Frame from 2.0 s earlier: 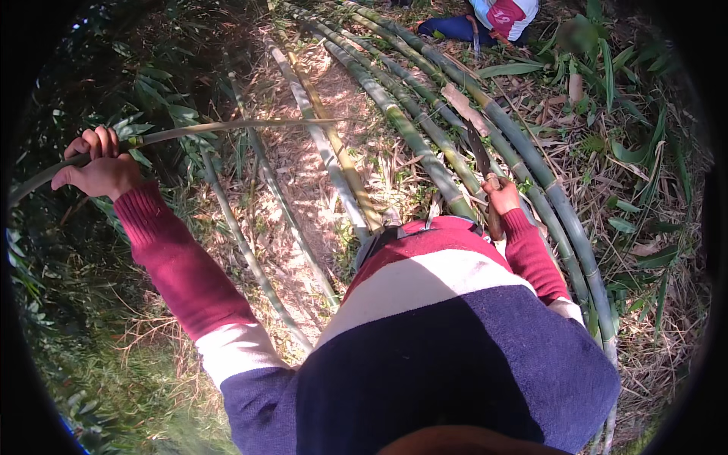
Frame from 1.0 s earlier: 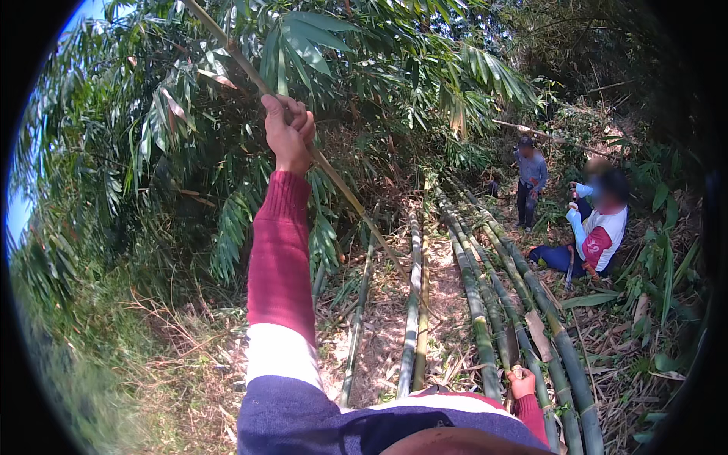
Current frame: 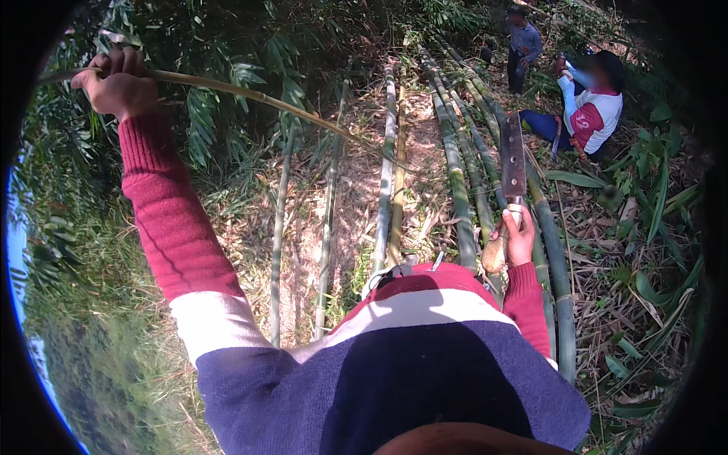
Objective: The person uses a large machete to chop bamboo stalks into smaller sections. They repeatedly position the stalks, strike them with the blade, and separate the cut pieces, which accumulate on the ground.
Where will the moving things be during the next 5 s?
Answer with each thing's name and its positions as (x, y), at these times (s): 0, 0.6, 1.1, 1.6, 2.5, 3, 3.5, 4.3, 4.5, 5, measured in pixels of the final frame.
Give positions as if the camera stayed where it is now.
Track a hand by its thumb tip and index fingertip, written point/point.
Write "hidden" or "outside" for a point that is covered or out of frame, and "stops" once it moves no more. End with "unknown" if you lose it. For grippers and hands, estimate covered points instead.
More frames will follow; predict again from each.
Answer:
machete with perforated blade and wooden handle: (514, 189) (502, 159) (512, 179) (489, 192) (433, 135) (333, 123) (319, 142) (324, 166) (323, 167) (329, 151)
thin yellow-green bamboo stalk with leafy twigs: (171, 77) (47, 113) (90, 197) (140, 254) (360, 163) (330, 138) (332, 122) (337, 135) (333, 134) (337, 121)
right hand: (506, 212)/(510, 206) (498, 190)/(504, 178) (501, 209)/(510, 196) (480, 226)/(489, 211) (427, 174)/(437, 160) (361, 152)/(361, 120) (357, 149)/(358, 121) (349, 162)/(361, 135) (348, 158)/(357, 134) (367, 143)/(366, 125)

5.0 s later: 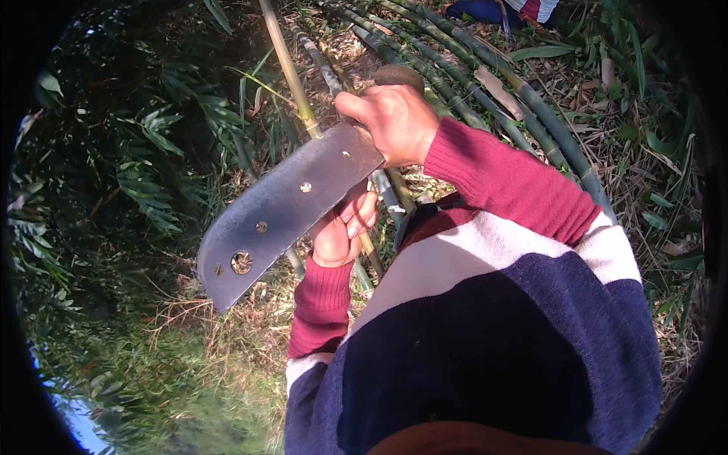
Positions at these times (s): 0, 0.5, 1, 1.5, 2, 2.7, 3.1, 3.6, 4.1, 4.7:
machete with perforated blade and wooden handle: (322, 171) (335, 180) (335, 194) (332, 188) (333, 172) (346, 190) (348, 193) (342, 175) (344, 147) (338, 148)
thin yellow-green bamboo stalk with leafy twigs: (313, 129) (334, 140) (333, 151) (333, 144) (332, 135) (343, 156) (350, 153) (343, 138) (339, 117) (323, 163)
left hand: (322, 170)/(355, 183) (343, 180)/(366, 196) (360, 196)/(363, 181) (354, 178)/(363, 181) (357, 180)/(368, 190) (342, 192)/(364, 192) (373, 206)/(380, 199) (368, 179)/(371, 168) (357, 156)/(364, 162) (317, 177)/(334, 179)
right hand: (362, 133)/(351, 111) (363, 178)/(381, 141) (362, 183)/(372, 147) (360, 179)/(368, 142) (362, 163)/(370, 133) (369, 187)/(385, 152) (370, 181)/(394, 154) (363, 168)/(393, 141) (382, 145)/(369, 112) (377, 150)/(383, 136)

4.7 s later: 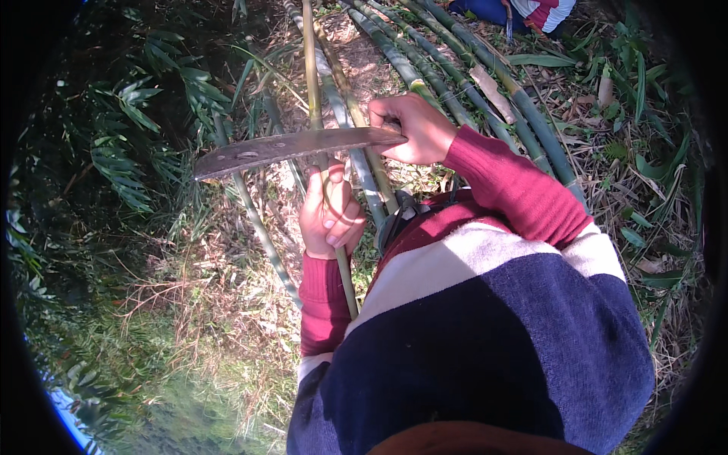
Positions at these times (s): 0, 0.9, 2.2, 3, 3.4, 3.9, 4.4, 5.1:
machete with perforated blade and wooden handle: (336, 140) (307, 165) (306, 147) (308, 104) (345, 99) (331, 167) (318, 157) (338, 96)
thin yellow-green bamboo stalk with leafy twigs: (320, 157) (289, 137) (287, 125) (294, 150) (297, 142) (309, 136) (316, 117) (349, 130)
left hand: (310, 170)/(332, 176) (311, 179)/(331, 194) (311, 170)/(333, 175) (294, 169)/(326, 170) (308, 161)/(324, 169) (335, 173)/(345, 171) (320, 162)/(350, 187) (350, 146)/(372, 156)
right hand: (379, 146)/(387, 131) (344, 172)/(354, 137) (356, 136)/(337, 108) (353, 121)/(363, 112) (382, 132)/(392, 128) (378, 157)/(359, 130) (356, 139)/(357, 114) (382, 110)/(376, 87)

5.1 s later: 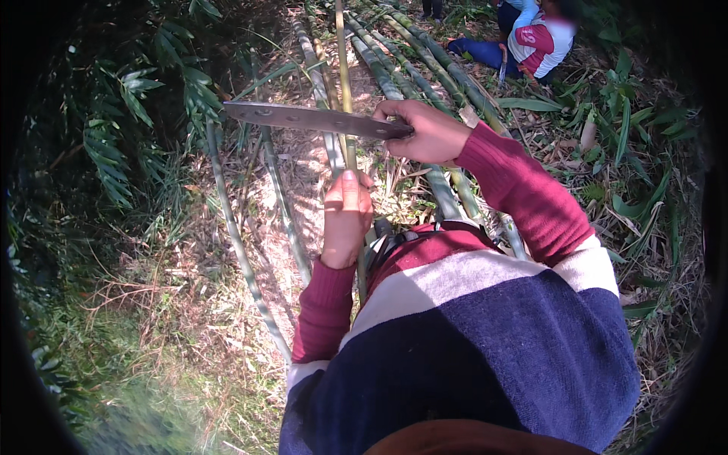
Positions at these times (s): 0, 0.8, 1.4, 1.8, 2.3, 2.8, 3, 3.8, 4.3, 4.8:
machete with perforated blade and wooden handle: (347, 123) (324, 111) (318, 101) (314, 79) (355, 100) (365, 167) (371, 179) (377, 168) (391, 177) (391, 188)
thin yellow-green bamboo stalk with leafy twigs: (351, 157) (321, 222) (297, 234) (304, 181) (339, 170) (357, 222) (364, 239) (345, 208) (339, 210) (331, 212)
left hand: (350, 172)/(370, 184) (336, 253)/(344, 242) (310, 265)/(328, 286) (308, 235)/(322, 262) (340, 227)/(356, 235) (351, 249)/(371, 255) (357, 261)/(375, 267) (350, 246)/(362, 258) (339, 245)/(355, 255) (333, 241)/(348, 252)
right hand: (385, 142)/(382, 120) (309, 131)/(301, 122) (298, 121)/(290, 109) (288, 107)/(291, 91) (335, 118)/(334, 119) (352, 184)/(357, 187) (356, 190)/(360, 196) (382, 182)/(393, 199) (390, 190)/(403, 206) (391, 198)/(405, 213)

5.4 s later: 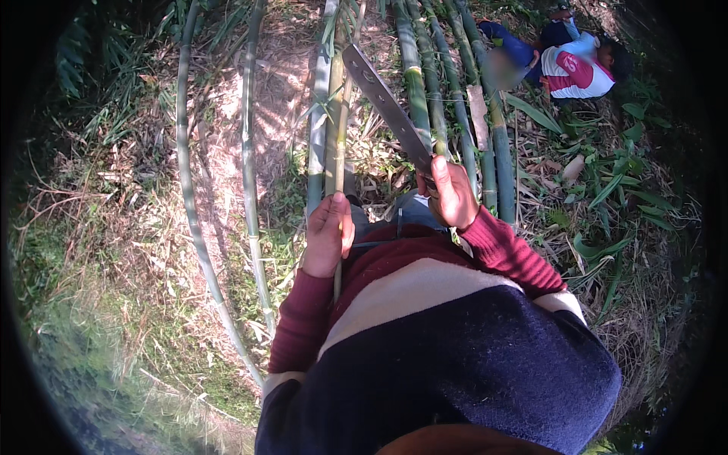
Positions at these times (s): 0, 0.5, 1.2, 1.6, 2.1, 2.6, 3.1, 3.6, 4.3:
machete with perforated blade and wooden handle: (407, 136) (336, 197) (334, 208) (332, 202) (330, 205) (340, 205) (332, 223) (327, 218) (325, 199)
thin yellow-green bamboo stalk with leafy twigs: (340, 171) (330, 158) (323, 170) (320, 171) (319, 174) (320, 177) (326, 188) (324, 182) (331, 214)
left hand: (335, 194)/(348, 212) (330, 216)/(346, 228) (323, 217)/(331, 211) (321, 214)/(326, 234) (325, 222)/(327, 215) (320, 216)/(332, 229) (320, 231)/(333, 252) (321, 228)/(328, 251) (334, 229)/(345, 239)
right hand: (431, 161)/(414, 171) (359, 226)/(364, 177) (354, 238)/(358, 185) (349, 229)/(351, 177) (336, 225)/(354, 186) (349, 228)/(367, 191) (352, 254)/(361, 201) (350, 243)/(357, 196) (350, 208)/(367, 197)

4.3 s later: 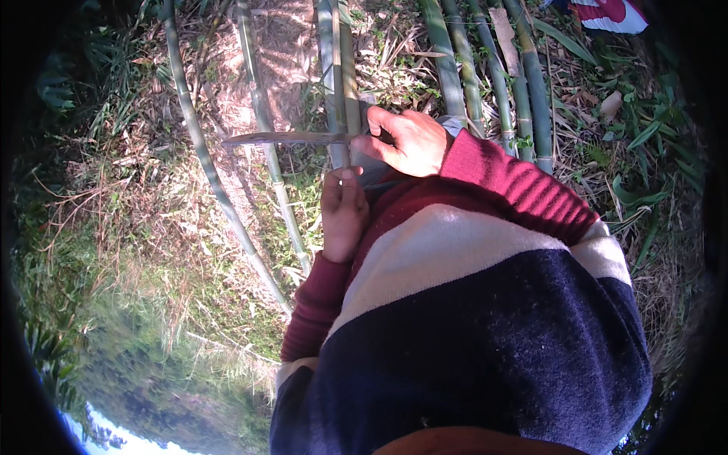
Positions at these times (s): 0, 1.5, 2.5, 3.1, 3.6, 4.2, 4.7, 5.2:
machete with perforated blade and wooden handle: (332, 139) (326, 139) (316, 4) (284, 25) (315, 68) (326, 71) (354, 97) (358, 145)
thin yellow-green bamboo stalk with leafy twigs: (344, 154) (323, 108) (305, 130) (301, 156) (341, 169) (351, 141) (355, 129) (357, 114)
left hand: (347, 171)/(362, 180) (324, 161)/(338, 182) (307, 174)/(320, 189) (320, 209)/(331, 221) (342, 212)/(344, 235) (350, 157)/(366, 161) (353, 146)/(369, 156) (360, 145)/(369, 145)
right hand: (362, 145)/(382, 130) (351, 154)/(358, 111) (276, 26)/(268, 21) (261, 45)/(269, 25) (332, 93)/(346, 80) (341, 80)/(348, 73) (379, 111)/(380, 100) (395, 143)/(380, 130)

